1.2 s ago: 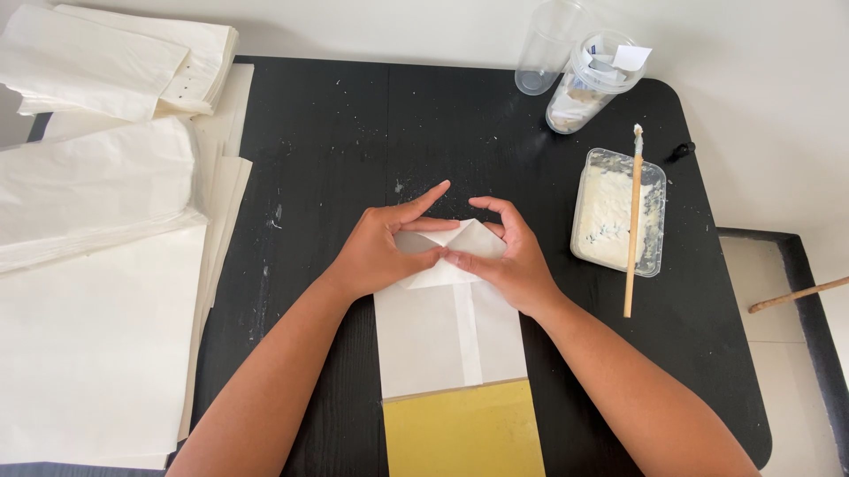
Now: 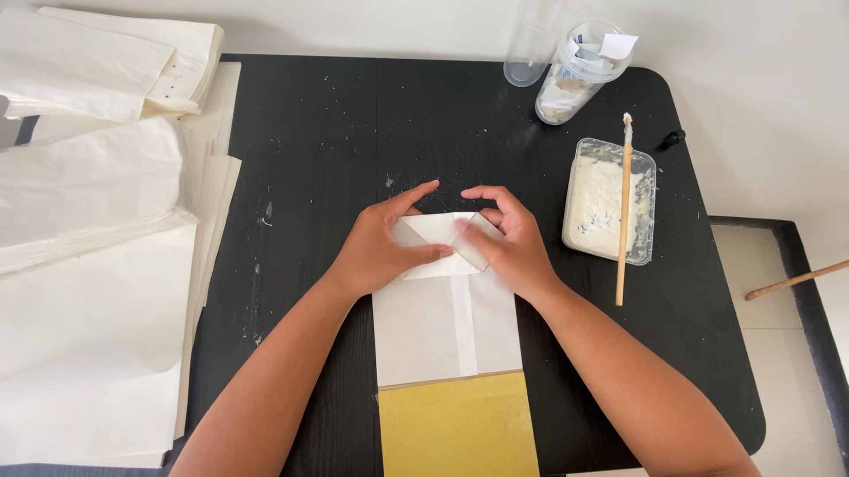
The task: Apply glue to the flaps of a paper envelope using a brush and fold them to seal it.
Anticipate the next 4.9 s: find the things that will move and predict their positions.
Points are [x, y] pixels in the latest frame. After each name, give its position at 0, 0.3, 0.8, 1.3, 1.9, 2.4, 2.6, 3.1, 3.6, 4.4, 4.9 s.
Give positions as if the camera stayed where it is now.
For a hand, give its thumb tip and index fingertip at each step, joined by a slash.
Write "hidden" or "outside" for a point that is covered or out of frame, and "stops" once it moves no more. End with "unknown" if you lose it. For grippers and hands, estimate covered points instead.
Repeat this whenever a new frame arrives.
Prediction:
white paper envelope: [444, 302] [444, 300] [445, 295] [444, 287] [446, 283] [443, 280] [443, 281] [441, 280] [440, 276] [473, 258] [500, 259]
yellow cardboard template: [456, 427] [454, 426] [452, 424] [448, 419] [447, 417] [445, 418] [444, 421] [444, 420] [451, 416] [431, 408] [343, 315]
left hand: [447, 254]/[438, 181] [431, 235]/[424, 179] [435, 235]/[418, 186] [442, 234]/[429, 192] [422, 207]/[426, 188] [418, 196]/[426, 195] [448, 233]/[430, 189] [413, 198]/[418, 202] [397, 188]/[407, 199] [456, 242]/[446, 247] [348, 225]/[319, 242]
right hand: [460, 231]/[467, 198] [455, 234]/[466, 195] [460, 229]/[472, 193] [456, 229]/[478, 183] [485, 207]/[483, 183] [454, 222]/[473, 182] [465, 216]/[478, 183] [461, 211]/[471, 185] [445, 254]/[460, 182] [513, 187]/[528, 169] [617, 235]/[607, 258]

